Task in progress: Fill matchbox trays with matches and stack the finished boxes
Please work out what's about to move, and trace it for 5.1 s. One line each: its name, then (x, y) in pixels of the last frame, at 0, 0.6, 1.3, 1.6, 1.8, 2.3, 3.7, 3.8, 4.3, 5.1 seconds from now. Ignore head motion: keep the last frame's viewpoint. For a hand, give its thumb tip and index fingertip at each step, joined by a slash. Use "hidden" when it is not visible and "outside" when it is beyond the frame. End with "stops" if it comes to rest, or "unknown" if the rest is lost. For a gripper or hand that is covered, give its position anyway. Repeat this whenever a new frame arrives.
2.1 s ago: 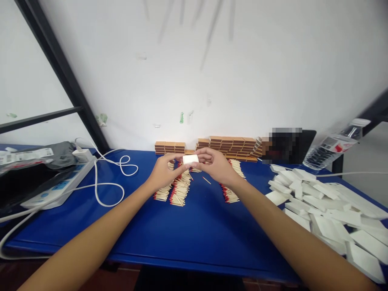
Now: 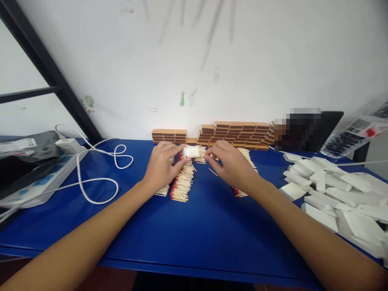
red-tipped match: (213, 172) (203, 170) (202, 158) hidden hidden hidden hidden hidden hidden hidden
red-tipped match: (195, 168) (195, 168) (195, 168) (195, 168) (195, 168) hidden (195, 179) (195, 179) stops
right hand: (206, 156)/(206, 161) (205, 167)/(207, 171) (207, 158)/(208, 161) (206, 159)/(207, 163) (207, 167)/(203, 168) (203, 177)/(200, 179) (202, 178)/(202, 181) (204, 175)/(205, 179) (201, 185)/(214, 190) (206, 176)/(206, 180)

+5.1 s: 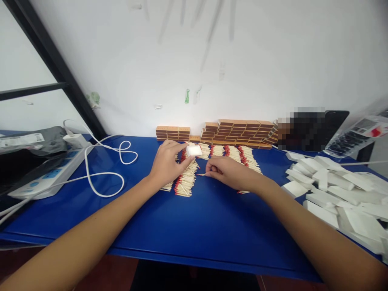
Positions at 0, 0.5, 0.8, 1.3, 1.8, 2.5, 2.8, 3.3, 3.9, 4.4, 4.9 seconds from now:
white matchbox tray: (194, 150) (202, 158) (203, 160) (203, 160) (191, 146) (193, 148) (193, 147) (194, 148) (194, 148) (196, 150) (200, 155)
red-tipped match: (202, 175) (204, 158) (204, 159) hidden hidden hidden hidden hidden hidden hidden hidden
red-tipped match: hidden hidden hidden hidden hidden (209, 163) (210, 165) (205, 166) (205, 166) (204, 165) (205, 153)
left hand: (193, 157)/(191, 147) (199, 166)/(201, 152) (202, 169)/(203, 154) (204, 169)/(203, 154) (191, 151)/(189, 143) (193, 155)/(191, 147) (194, 154)/(192, 147) (195, 154)/(192, 147) (195, 154)/(193, 147) (195, 156)/(193, 147) (196, 162)/(198, 147)
right hand: (209, 172)/(209, 176) (209, 158)/(209, 161) (207, 161)/(210, 161) (206, 159)/(209, 161) (203, 164)/(206, 166) (211, 165)/(214, 169) (213, 163)/(210, 165) (207, 157)/(207, 159) (210, 160)/(209, 163) (208, 164)/(210, 167) (212, 153)/(212, 156)

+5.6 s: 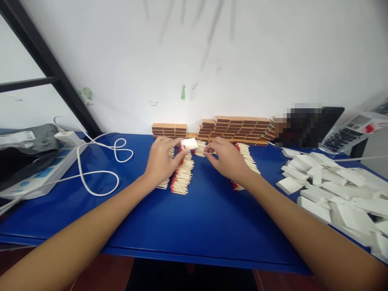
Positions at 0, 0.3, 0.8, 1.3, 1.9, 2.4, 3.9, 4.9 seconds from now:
white matchbox tray: (189, 145) (189, 145) (190, 145) (190, 146) (191, 148) (197, 155) (190, 147) (191, 147)
left hand: (189, 150)/(187, 142) (189, 151)/(186, 142) (190, 151)/(187, 143) (191, 152)/(187, 143) (190, 154)/(189, 144) (198, 162)/(197, 150) (191, 152)/(188, 143) (191, 153)/(188, 144)
right hand: (206, 151)/(206, 154) (204, 156)/(204, 159) (205, 156)/(206, 159) (203, 157)/(204, 160) (211, 149)/(211, 152) (202, 153)/(201, 157) (203, 159)/(206, 162) (203, 158)/(203, 161)

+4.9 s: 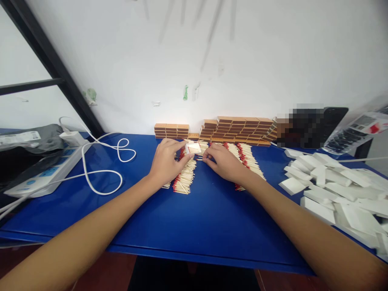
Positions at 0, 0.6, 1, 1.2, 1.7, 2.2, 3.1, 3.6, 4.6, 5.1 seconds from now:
white matchbox tray: (193, 148) (196, 150) (195, 150) (191, 146) (190, 147) (199, 154) (191, 146) (191, 147) (198, 153) (190, 147)
left hand: (194, 154)/(190, 145) (195, 157)/(193, 145) (194, 155)/(192, 145) (191, 151)/(188, 143) (190, 152)/(188, 144) (198, 163)/(197, 151) (189, 153)/(187, 143) (189, 153)/(187, 143) (197, 161)/(196, 150) (189, 151)/(186, 143)
right hand: (205, 159)/(205, 162) (212, 147)/(212, 149) (208, 149)/(208, 153) (206, 155)/(205, 156) (209, 157)/(209, 161) (203, 155)/(202, 157) (204, 156)/(203, 159) (203, 157)/(202, 158) (199, 153)/(201, 155) (204, 155)/(203, 158)

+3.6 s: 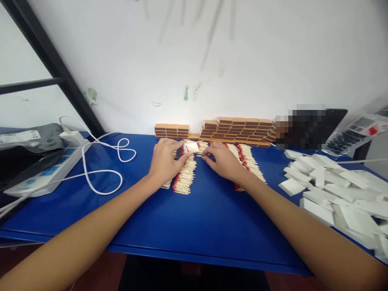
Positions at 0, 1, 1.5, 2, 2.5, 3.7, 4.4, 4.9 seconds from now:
white matchbox tray: (192, 147) (198, 154) (190, 147) (190, 147) (197, 152) (189, 146) stops
left hand: (189, 153)/(187, 144) (198, 161)/(196, 150) (189, 152)/(187, 143) (189, 152)/(187, 143) (197, 159)/(196, 147) (189, 152)/(184, 143) (189, 152)/(186, 143) (190, 153)/(187, 144)
right hand: (203, 157)/(202, 159) (200, 153)/(201, 155) (204, 155)/(203, 158) (205, 156)/(206, 159) (201, 150)/(200, 155) (207, 155)/(206, 159) (209, 161)/(210, 165) (210, 162)/(211, 165)

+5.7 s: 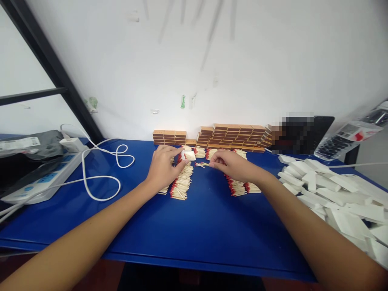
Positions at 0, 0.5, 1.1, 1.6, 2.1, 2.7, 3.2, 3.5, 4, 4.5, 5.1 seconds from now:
white matchbox tray: (189, 155) (198, 162) (191, 155) (190, 155) (199, 161) (191, 154) (192, 157) (191, 156) (198, 161) (194, 158) (195, 159)
left hand: (188, 160)/(186, 150) (197, 168)/(197, 157) (190, 160)/(187, 150) (189, 160)/(186, 150) (198, 169)/(196, 156) (191, 160)/(188, 150) (192, 161)/(189, 151) (191, 161)/(189, 151) (197, 168)/(195, 155) (193, 162)/(191, 153) (194, 165)/(192, 153)
right hand: (209, 163)/(212, 168) (203, 159)/(204, 162) (204, 166)/(204, 168) (210, 161)/(211, 165) (205, 159)/(206, 162) (206, 164)/(206, 164) (207, 164)/(207, 165) (208, 163)/(210, 167) (204, 159)/(204, 162) (216, 158)/(218, 162) (208, 156)/(210, 159)

